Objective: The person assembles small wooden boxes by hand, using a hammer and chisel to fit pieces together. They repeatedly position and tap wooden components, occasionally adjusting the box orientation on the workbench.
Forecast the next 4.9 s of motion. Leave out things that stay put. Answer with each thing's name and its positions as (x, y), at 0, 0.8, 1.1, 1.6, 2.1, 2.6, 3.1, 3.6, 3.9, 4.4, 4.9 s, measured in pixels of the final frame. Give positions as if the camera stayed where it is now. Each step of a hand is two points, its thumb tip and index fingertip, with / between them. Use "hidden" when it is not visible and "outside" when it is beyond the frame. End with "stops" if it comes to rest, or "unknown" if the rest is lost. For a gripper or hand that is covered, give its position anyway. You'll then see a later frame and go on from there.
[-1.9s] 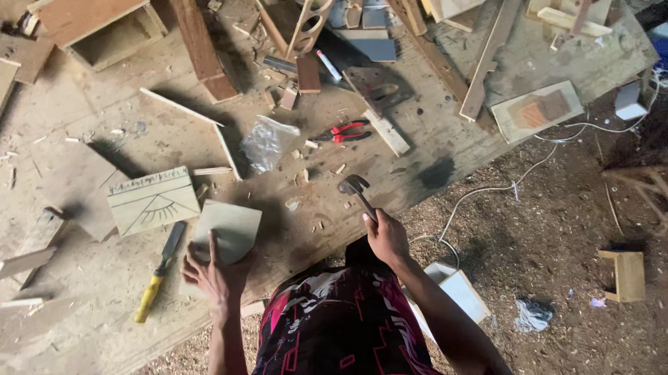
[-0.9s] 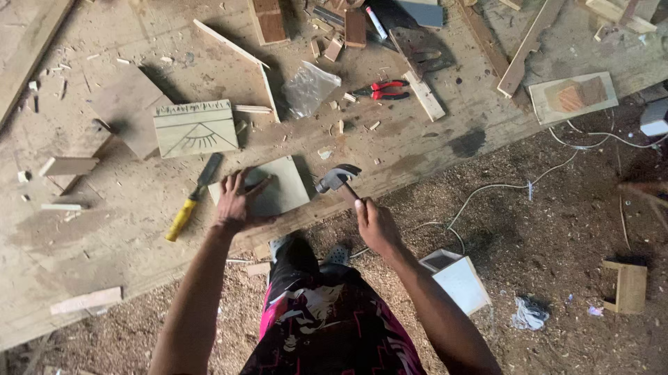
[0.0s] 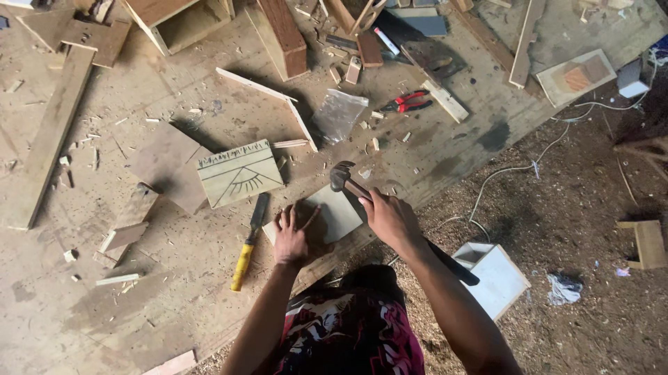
claw hammer: (357, 190) (356, 179) (352, 176) (375, 198) (365, 223) (366, 211) (360, 202) (364, 203) (358, 196) (350, 195) (360, 186)
left hand: (334, 252)/(320, 206) (335, 249)/(319, 205) (336, 250)/(321, 204) (326, 210)/(325, 204) (333, 191)/(336, 186) (334, 190)/(339, 184) (337, 191)/(338, 186) (322, 238)/(301, 194) (314, 257)/(297, 210) stops
right hand: (363, 200)/(371, 199) (361, 188)/(371, 189) (358, 185)/(366, 186) (376, 208)/(384, 212) (366, 236)/(372, 242) (368, 224)/(376, 226) (364, 216)/(378, 205) (366, 223)/(375, 215) (359, 215)/(368, 203) (353, 214)/(363, 205) (366, 204)/(371, 200)

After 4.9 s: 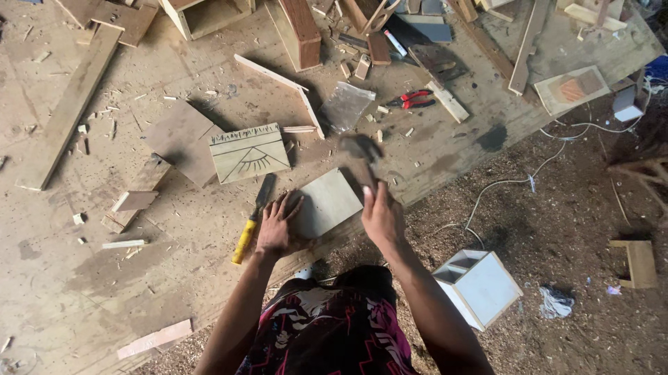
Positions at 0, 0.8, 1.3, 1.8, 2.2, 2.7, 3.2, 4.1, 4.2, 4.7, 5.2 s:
claw hammer: (364, 172) (386, 185) (393, 209) (380, 191) (357, 178) (386, 196) (383, 188) (385, 188) (388, 191) (366, 195) (385, 183)
plain pale shallow wooden box: (318, 206) (332, 199) (312, 210) (319, 204) (321, 202) (317, 199) (311, 202) (324, 205) (323, 203) (313, 180) (305, 182)
left hand: (316, 245)/(301, 194) (332, 242)/(306, 192) (301, 229)/(302, 217) (318, 247)/(307, 197) (323, 244)/(308, 196) (318, 235)/(298, 194) (311, 244)/(299, 196) (323, 237)/(312, 210) (319, 230)/(314, 209) (304, 193)/(295, 192) (301, 205)/(293, 188)
right hand: (369, 189)/(373, 186) (383, 200)/(391, 200) (390, 227)/(395, 229) (379, 208)/(385, 207) (362, 196)/(370, 192) (384, 213)/(388, 215) (379, 202)/(383, 192) (382, 205)/(386, 208) (385, 208)/(388, 213) (368, 211)/(376, 213) (382, 203)/(384, 206)

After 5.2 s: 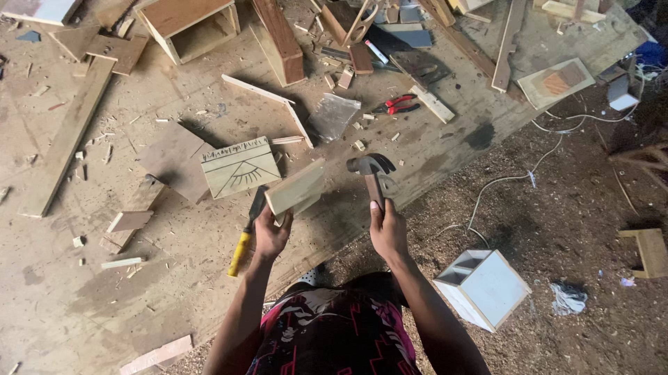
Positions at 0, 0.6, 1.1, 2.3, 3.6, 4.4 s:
claw hammer: (374, 185) (360, 199) (348, 210) (351, 250) (352, 258) (389, 218)
plain pale shallow wooden box: (296, 189) (296, 194) (293, 192) (305, 201) (307, 200) (311, 200)
left hand: (293, 211)/(285, 195) (295, 204)/(292, 191) (296, 203)/(293, 192) (319, 235)/(287, 188) (312, 225)/(288, 187) (317, 229)/(279, 179)
right hand: (372, 205)/(375, 208) (359, 216)/(366, 215) (353, 229)/(361, 221) (356, 260)/(365, 242) (355, 268)/(364, 251) (392, 230)/(390, 236)

